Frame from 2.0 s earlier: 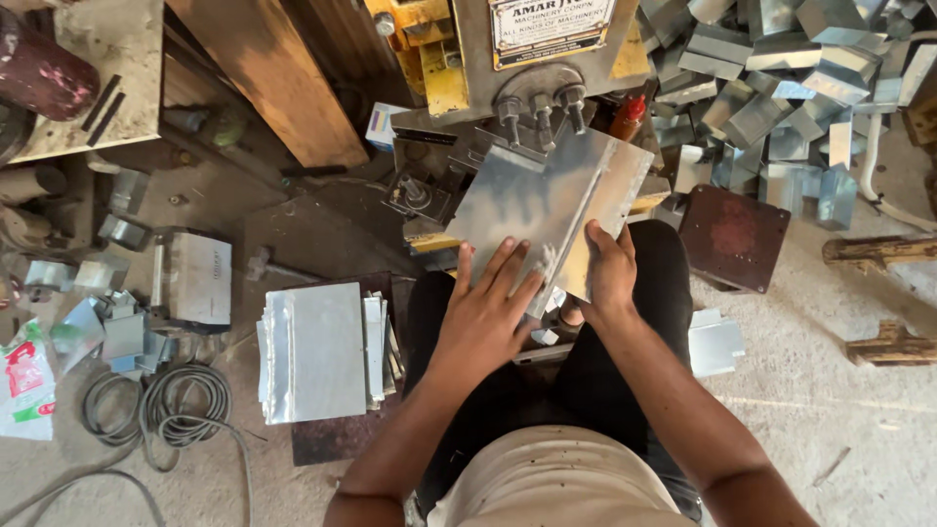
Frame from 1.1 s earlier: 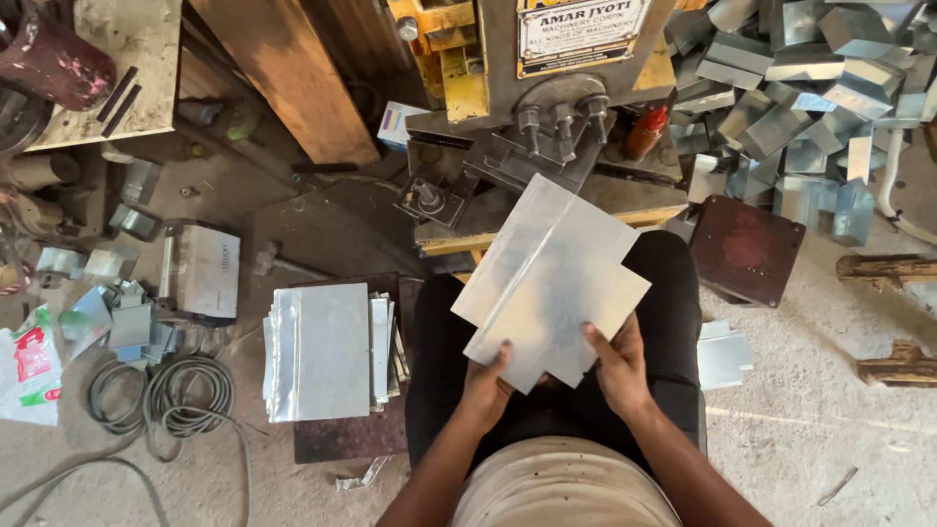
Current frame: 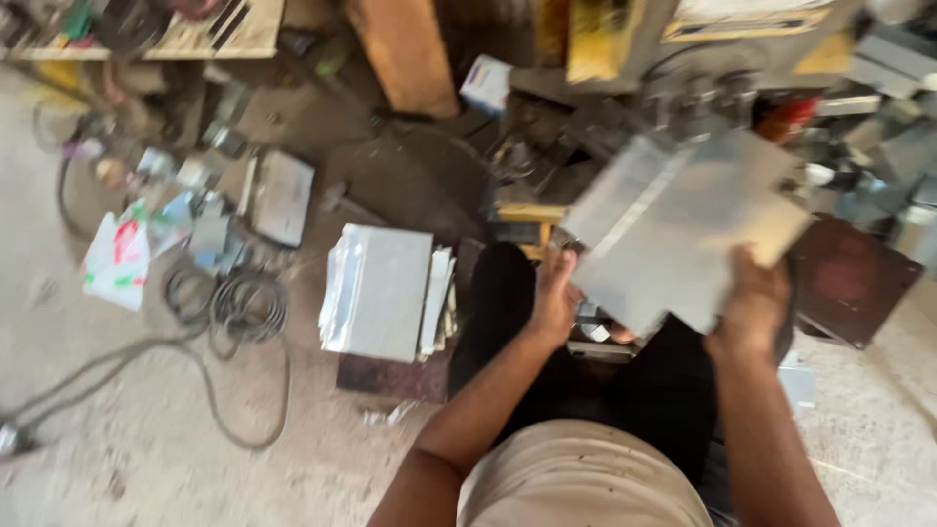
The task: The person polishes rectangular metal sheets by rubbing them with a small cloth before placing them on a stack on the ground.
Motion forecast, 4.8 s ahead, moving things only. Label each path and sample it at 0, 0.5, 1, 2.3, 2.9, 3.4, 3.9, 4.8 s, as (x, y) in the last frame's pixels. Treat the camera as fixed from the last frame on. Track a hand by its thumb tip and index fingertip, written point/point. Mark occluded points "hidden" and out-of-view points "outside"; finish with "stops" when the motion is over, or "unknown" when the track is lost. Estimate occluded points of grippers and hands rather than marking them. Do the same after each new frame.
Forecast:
notched metal sheet: (688, 234) (865, 329) (812, 421) (786, 386) stops
shiny metal sheet: (381, 293) (381, 293) (442, 272) (431, 269) (654, 280) (704, 246) (688, 235) (633, 318)
small grey cloth: hidden (382, 269) (398, 284) (348, 259) (506, 218) (563, 252) (635, 279) hidden
left hand: (564, 257)/(566, 238) (425, 296)/(383, 271) (419, 298)/(390, 283) (388, 284)/(350, 274) (556, 253)/(526, 217) (593, 300)/(576, 249) (618, 304)/(624, 287) (550, 356)/(550, 333)
right hand: (747, 248)/(754, 227) (895, 341)/(936, 345) (835, 404)/(835, 407) (879, 385)/outside (622, 369)/(614, 356) (658, 285)/(632, 279) (659, 288)/(638, 283) (646, 354)/(657, 328)

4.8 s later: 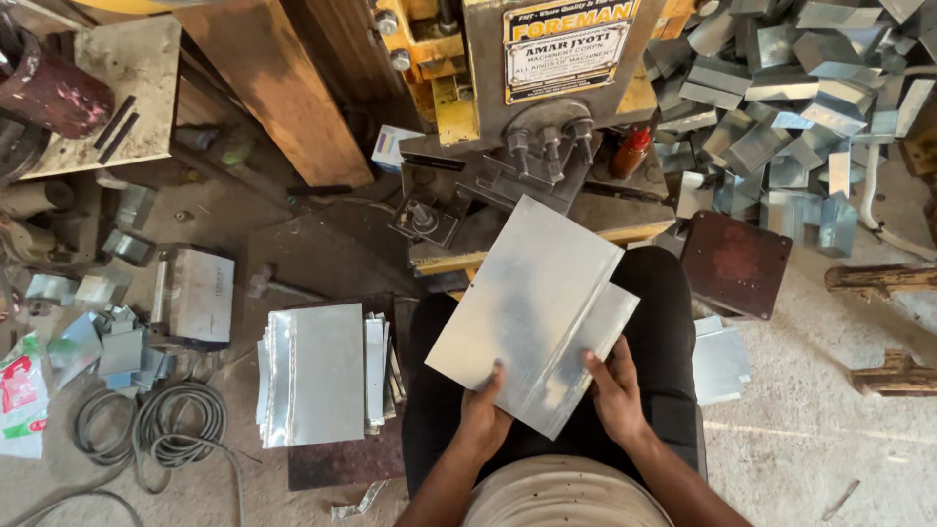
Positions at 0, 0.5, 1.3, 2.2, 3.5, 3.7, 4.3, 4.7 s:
shiny metal sheet: (531, 315) (542, 251) (536, 275) (555, 236) (550, 252) (552, 242) (639, 236) (686, 275)
left hand: (501, 372)/(499, 351) (529, 295)/(512, 269) (534, 334)/(523, 304) (567, 368)/(555, 312) (526, 306)/(522, 287) (528, 286)/(518, 269) (491, 283)/(498, 264) (378, 357)/(337, 341)
right hand: (586, 352)/(592, 326) (604, 248)/(603, 225) (618, 274)/(614, 243) (600, 252)/(590, 248) (602, 256)/(596, 243) (603, 235)/(597, 225) (672, 235)/(670, 229) unknown

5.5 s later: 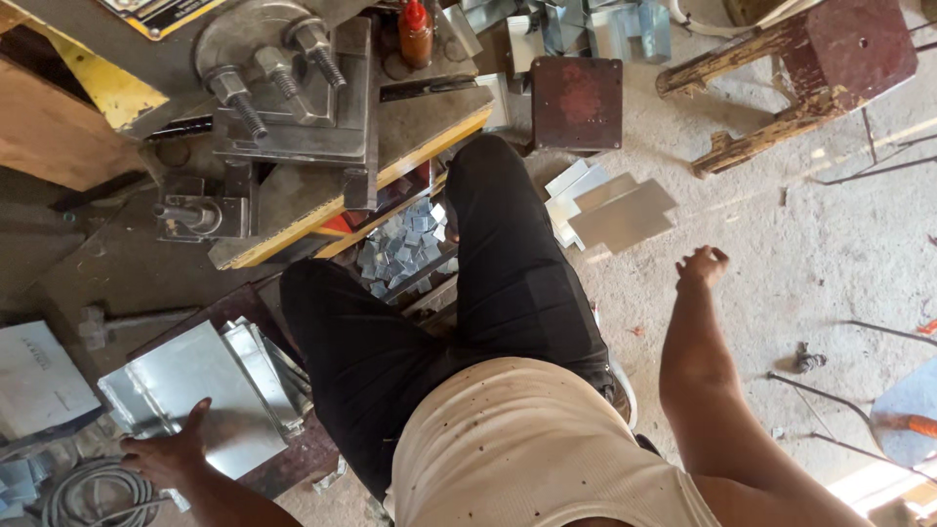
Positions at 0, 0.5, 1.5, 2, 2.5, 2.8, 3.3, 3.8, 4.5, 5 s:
shiny metal sheet: (622, 215) (582, 251) stops
shiny metal sheet: (198, 410) (154, 417) (76, 526) (52, 518) outside outside (269, 432) (225, 391) (319, 446) (264, 351)
small grey cloth: hidden hidden (199, 421) (125, 483) outside outside (249, 396) hidden hidden hidden
left hand: (205, 390)/(113, 435) (203, 386)/(95, 431) (271, 421)/(202, 420) (126, 464)/(45, 526) outside outside (294, 397)/(262, 393) (381, 382)/(357, 347) (368, 400)/(360, 393) (353, 308)/(339, 281)
right hand: (709, 225)/(721, 229) (657, 244)/(662, 232) (584, 210)/(588, 198) unknown

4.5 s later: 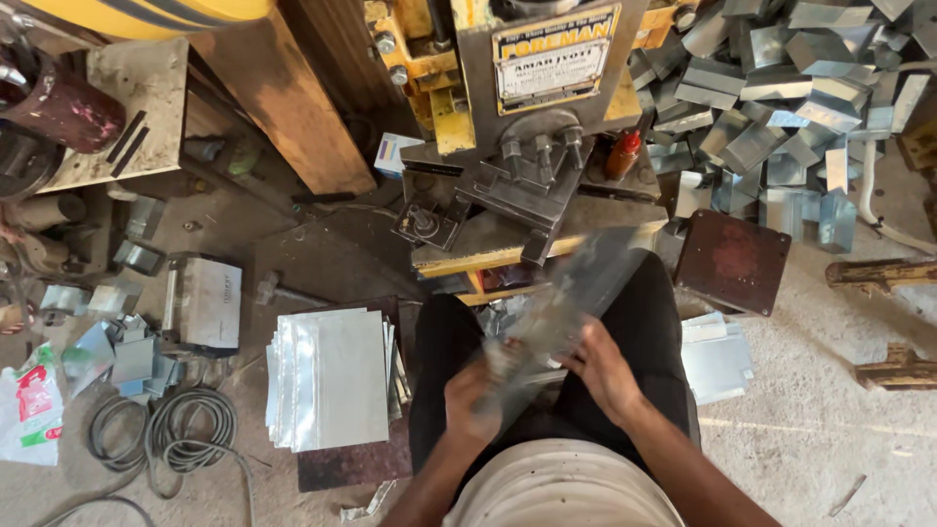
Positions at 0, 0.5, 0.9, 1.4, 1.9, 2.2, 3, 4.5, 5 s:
shiny metal sheet: (559, 319) (542, 254) (545, 254) (573, 293) (548, 229) (554, 234) (549, 255) (752, 390) (717, 337)
shiny metal sheet: (337, 378) (337, 378) (337, 378) (337, 378) (337, 378) (337, 378) (337, 378) (346, 355) (348, 358)
small grey cloth: hidden hidden hidden (499, 363) (539, 270) (544, 270) hidden hidden hidden
left hand: (514, 371)/(508, 364) (524, 300)/(515, 280) (527, 292)/(510, 267) (478, 423)/(526, 368) (531, 321)/(539, 287) (534, 291)/(539, 279) (524, 303)/(518, 287) (338, 395)/(316, 418) (322, 388)/(289, 422)
right hand: (595, 326)/(575, 311) (591, 265)/(583, 252) (628, 256)/(660, 221) (606, 335)/(606, 313) (597, 244)/(587, 230) (613, 242)/(590, 232) (597, 260)/(586, 250) (788, 362)/(791, 373) (810, 395)/(811, 395)

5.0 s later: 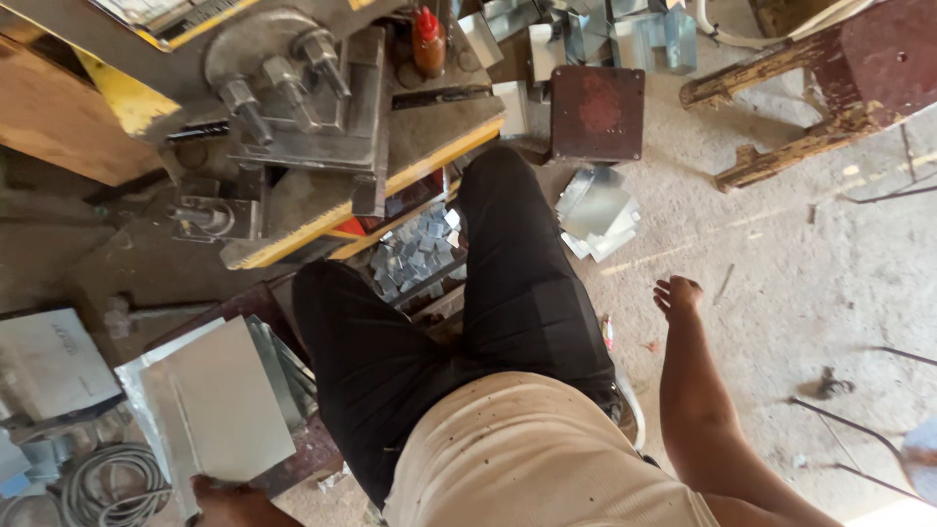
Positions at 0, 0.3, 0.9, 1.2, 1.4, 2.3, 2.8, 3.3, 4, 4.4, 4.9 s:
shiny metal sheet: (217, 410) (137, 404) (165, 411) (289, 330) (318, 323) (269, 318) (328, 335) (264, 314) (327, 363) (313, 310) (295, 303)
small grey cloth: hidden outside outside (215, 397) (231, 377) (352, 288) hidden hidden (335, 442) (331, 408) (362, 275)
left hand: (191, 466)/(171, 517) (118, 488)/outside outside (264, 379)/(215, 371) (299, 379)/(253, 363) (355, 316)/(350, 303) (374, 362)/(377, 332) (354, 282)/(335, 260) outside/(345, 418) (345, 497)/(362, 391) (355, 306)/(356, 286)
right hand: (669, 263)/(671, 260) (615, 215)/(613, 209) (433, 353)/(420, 347) (426, 368)/(410, 339) (433, 337)/(430, 300) (434, 247)/(415, 228) (433, 318)/(426, 298) (435, 215)/(418, 199) (457, 307)/(475, 291) (426, 247)/(420, 225) (431, 203)/(407, 199)

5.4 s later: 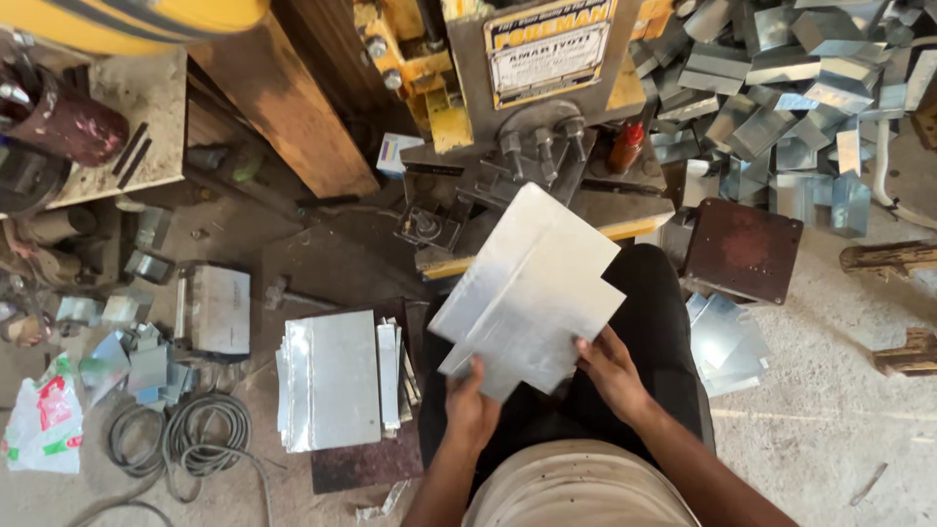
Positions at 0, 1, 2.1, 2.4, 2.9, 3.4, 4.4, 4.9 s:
shiny metal sheet: (530, 293) (557, 237) (565, 231) (700, 263) (751, 399) (817, 365) (700, 340) (700, 340)
shiny metal sheet: (332, 381) (332, 381) (332, 381) (332, 381) (332, 381) (374, 358) (345, 359) (348, 362)
left hand: (482, 360)/(490, 339) (530, 276)/(524, 262) (499, 282)/(516, 262) (401, 322)/(364, 320) (385, 351)/(368, 344) (367, 352)/(303, 357) (395, 361)/(352, 340) (400, 376)/(368, 351)
right hand: (585, 339)/(577, 319) (612, 225)/(603, 214) (621, 226)/(614, 213) (754, 282)/(768, 263) (787, 366)/(829, 373) (874, 368)/(886, 379) (706, 363)/(735, 355) unknown

